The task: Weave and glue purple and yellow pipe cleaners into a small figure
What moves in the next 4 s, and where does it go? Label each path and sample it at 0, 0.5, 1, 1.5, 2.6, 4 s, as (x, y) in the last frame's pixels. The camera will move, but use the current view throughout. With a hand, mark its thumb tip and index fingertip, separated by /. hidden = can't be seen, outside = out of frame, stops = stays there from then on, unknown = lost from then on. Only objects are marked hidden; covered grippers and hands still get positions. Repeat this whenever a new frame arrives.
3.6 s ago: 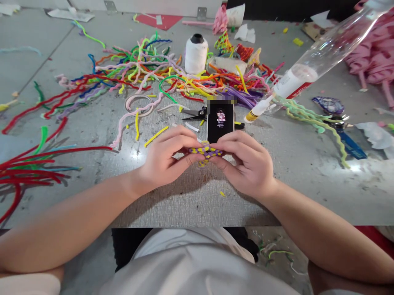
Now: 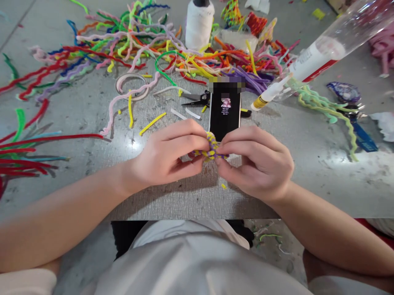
purple and yellow woven pipe cleaner figure: (211, 149) (211, 150) (206, 150) (207, 149) (210, 134) (196, 143)
left hand: (206, 158)/(212, 160) (210, 165)/(215, 157) (208, 163)/(210, 158) (204, 157)/(209, 155) (205, 146)/(206, 134) (190, 167)/(204, 134)
right hand: (217, 155)/(216, 156) (218, 152)/(218, 157) (214, 155)/(209, 158) (213, 158)/(211, 156) (221, 139)/(227, 136) unknown

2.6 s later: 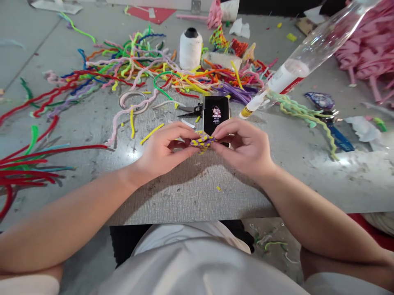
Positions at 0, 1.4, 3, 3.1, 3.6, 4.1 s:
purple and yellow woven pipe cleaner figure: (203, 141) (190, 149) (186, 139) (185, 143) (191, 148) (195, 152)
white glue bottle with yellow label: (254, 104) (254, 104) (269, 135) (262, 139) (267, 145) (258, 139)
left hand: (199, 151)/(199, 141) (185, 169)/(196, 141) (181, 155)/(188, 138) (186, 160)/(190, 139) (191, 163)/(193, 136) (195, 165)/(193, 143)

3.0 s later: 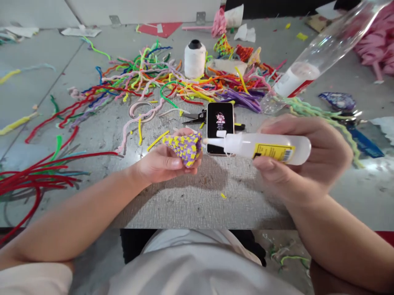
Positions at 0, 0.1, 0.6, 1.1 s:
purple and yellow woven pipe cleaner figure: (187, 148) (186, 152) (192, 157) (196, 161)
white glue bottle with yellow label: (265, 148) (256, 152) (261, 157) (257, 150)
left hand: (181, 165)/(189, 146) (185, 170)/(191, 148) (191, 171)/(195, 145) (196, 174)/(195, 152)
right hand: (248, 162)/(261, 136) (236, 168)/(250, 141) (249, 176)/(246, 146) (264, 159)/(248, 159)

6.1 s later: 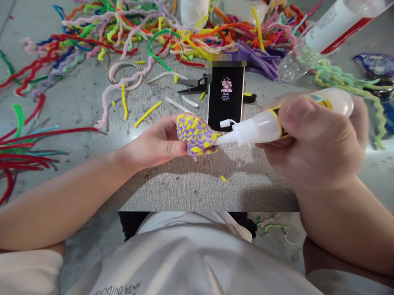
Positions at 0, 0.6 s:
white glue bottle with yellow label: (286, 120) (271, 125)
left hand: (179, 143)/(206, 133) (185, 150)/(209, 145)

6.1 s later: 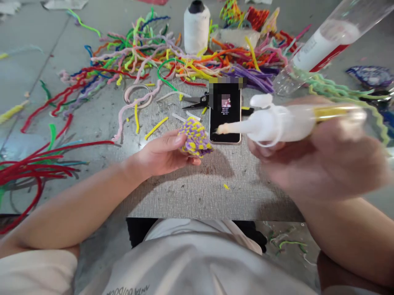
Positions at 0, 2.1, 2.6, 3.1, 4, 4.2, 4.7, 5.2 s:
purple and yellow woven pipe cleaner figure: (196, 137) (202, 148) (207, 133) (208, 133) (207, 135) (208, 136) (210, 140) (209, 147)
left hand: (180, 133)/(200, 138) (200, 156)/(203, 143) (203, 136)/(191, 145) (198, 139)/(182, 146) (210, 144)/(184, 148) (208, 143)/(184, 149) (208, 135)/(182, 148) (211, 137)/(194, 149)

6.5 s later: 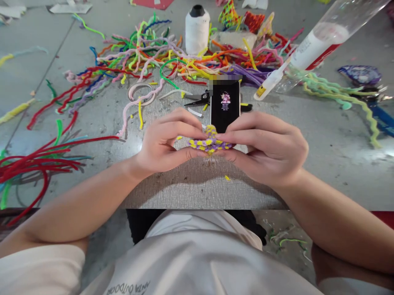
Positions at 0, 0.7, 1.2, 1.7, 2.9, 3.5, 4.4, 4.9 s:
left hand: (212, 161)/(204, 145) (208, 157)/(211, 149) (200, 159)/(206, 158) (203, 152)/(203, 152) (200, 158)/(208, 155) (208, 157)/(208, 146) (208, 151)/(207, 145) (209, 152)/(209, 148)
right hand: (215, 153)/(212, 147) (221, 152)/(213, 151) (230, 153)/(217, 153) (225, 155)/(215, 155) (224, 158)/(218, 157) (215, 153)/(212, 145) (213, 152)/(210, 142) (215, 153)/(212, 147)

